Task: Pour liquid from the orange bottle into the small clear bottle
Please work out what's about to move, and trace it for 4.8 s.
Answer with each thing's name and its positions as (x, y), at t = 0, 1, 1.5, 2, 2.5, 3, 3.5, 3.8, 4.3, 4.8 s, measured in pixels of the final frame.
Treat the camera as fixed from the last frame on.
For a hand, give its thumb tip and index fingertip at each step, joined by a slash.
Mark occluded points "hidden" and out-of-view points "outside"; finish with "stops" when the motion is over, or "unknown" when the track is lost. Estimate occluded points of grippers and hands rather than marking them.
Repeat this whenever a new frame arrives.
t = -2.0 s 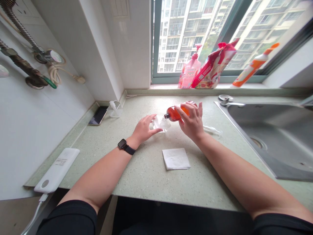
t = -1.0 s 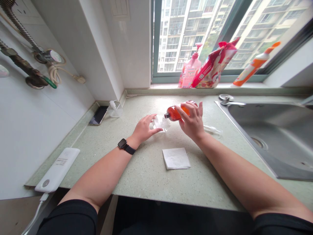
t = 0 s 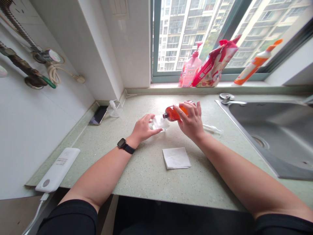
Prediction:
orange bottle: (175, 113) (182, 109) (202, 100) (202, 107) stops
small clear square bottle: (159, 124) (160, 119) (157, 116) (159, 120) (159, 117) (158, 118) (158, 118) (159, 117) (165, 124) (163, 124)
folded white tissue: (177, 158) (177, 158) (177, 158) (177, 158) (177, 158) (177, 158) (175, 159) (179, 114) (170, 119) (167, 119)
left hand: (163, 130)/(156, 117) (160, 124)/(153, 112) (157, 120)/(150, 111) (160, 125)/(153, 115) (159, 123)/(151, 113) (159, 124)/(151, 113) (159, 125)/(152, 113) (160, 125)/(151, 112) (165, 132)/(160, 116) (165, 133)/(161, 117)
right hand: (180, 117)/(173, 105) (177, 115)/(185, 100) (194, 104)/(203, 94) (195, 110)/(204, 102) (235, 88)/(242, 79) (177, 152)/(175, 146) (178, 151)/(177, 152) (183, 117)/(187, 114) (179, 125)/(171, 120) (169, 135)/(162, 127)

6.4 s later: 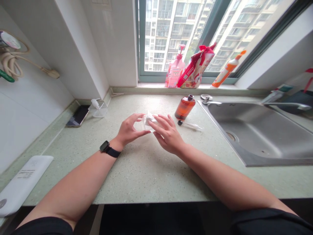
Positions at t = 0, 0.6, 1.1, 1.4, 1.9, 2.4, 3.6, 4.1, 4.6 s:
small clear square bottle: (149, 125) (147, 121) (141, 116) (143, 117) (146, 119) (147, 120) (149, 122) (149, 124) (154, 127)
folded white tissue: (152, 121) (159, 119) (151, 143) (151, 156) stops
white pump head with tube: (195, 127) (195, 127) (195, 127) (195, 127) (194, 126) (194, 126) (167, 119) (169, 120) (164, 121)
left hand: (151, 133)/(146, 116) (150, 129)/(143, 114) (144, 123)/(135, 110) (145, 125)/(137, 111) (147, 127)/(139, 114) (148, 128)/(140, 114) (149, 132)/(145, 116) (151, 134)/(147, 117) (155, 137)/(151, 119)
right hand: (155, 132)/(147, 122) (164, 125)/(158, 113) (152, 139)/(150, 138) (154, 152)/(148, 148) (180, 116)/(180, 115) (190, 128)/(192, 126) (168, 121)/(166, 121) (167, 121)/(167, 117) (162, 126)/(166, 108)

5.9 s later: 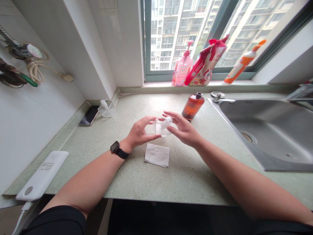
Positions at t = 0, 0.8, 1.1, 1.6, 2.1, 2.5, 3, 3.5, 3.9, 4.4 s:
small clear square bottle: (162, 129) (163, 131) (165, 134) (158, 121) (159, 122) (160, 125) (160, 129) (159, 128) (162, 127) (223, 98)
white pump head with tube: (167, 122) (166, 123) (166, 123) (159, 119) (160, 121) (162, 122) (167, 126) (167, 125) (171, 120) (245, 91)
left hand: (162, 137)/(160, 120) (162, 141)/(160, 121) (162, 142)/(163, 123) (158, 131)/(152, 114) (159, 133)/(153, 116) (160, 135)/(156, 118) (161, 139)/(158, 120) (163, 139)/(157, 122) (160, 137)/(157, 119) (153, 127)/(154, 120)
right hand: (167, 128)/(163, 113) (167, 128)/(165, 117) (167, 129)/(165, 119) (175, 120)/(174, 109) (175, 123)/(172, 112) (167, 133)/(165, 113) (164, 132)/(161, 120) (163, 128)/(162, 125) (167, 124)/(165, 120) (237, 92)/(233, 88)

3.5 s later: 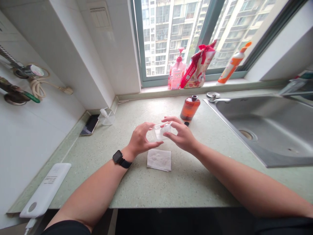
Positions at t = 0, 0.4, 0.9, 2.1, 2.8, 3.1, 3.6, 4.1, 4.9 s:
small clear square bottle: (158, 133) (161, 132) (217, 99) (204, 112) stops
white pump head with tube: (166, 129) (169, 125) (236, 92) (210, 106) stops
small clear bottle with white pump: (107, 118) (107, 118) (107, 118) (107, 118) (107, 118) (107, 118) (106, 117) (134, 117) (160, 132)
left hand: (164, 143)/(156, 127) (161, 142)/(155, 124) (153, 132)/(154, 125) (151, 131)/(152, 123) (151, 131)/(151, 122) (132, 118)/(126, 110) (112, 120)/(99, 115) (137, 122)/(130, 109) (160, 139)/(161, 124)
right hand: (163, 133)/(161, 129) (166, 128)/(164, 125) (230, 93)/(225, 90) (207, 106)/(208, 103) (173, 131)/(167, 132) (171, 133)/(166, 134) (170, 133)/(166, 135) (171, 128)/(167, 123) (163, 132)/(166, 130)

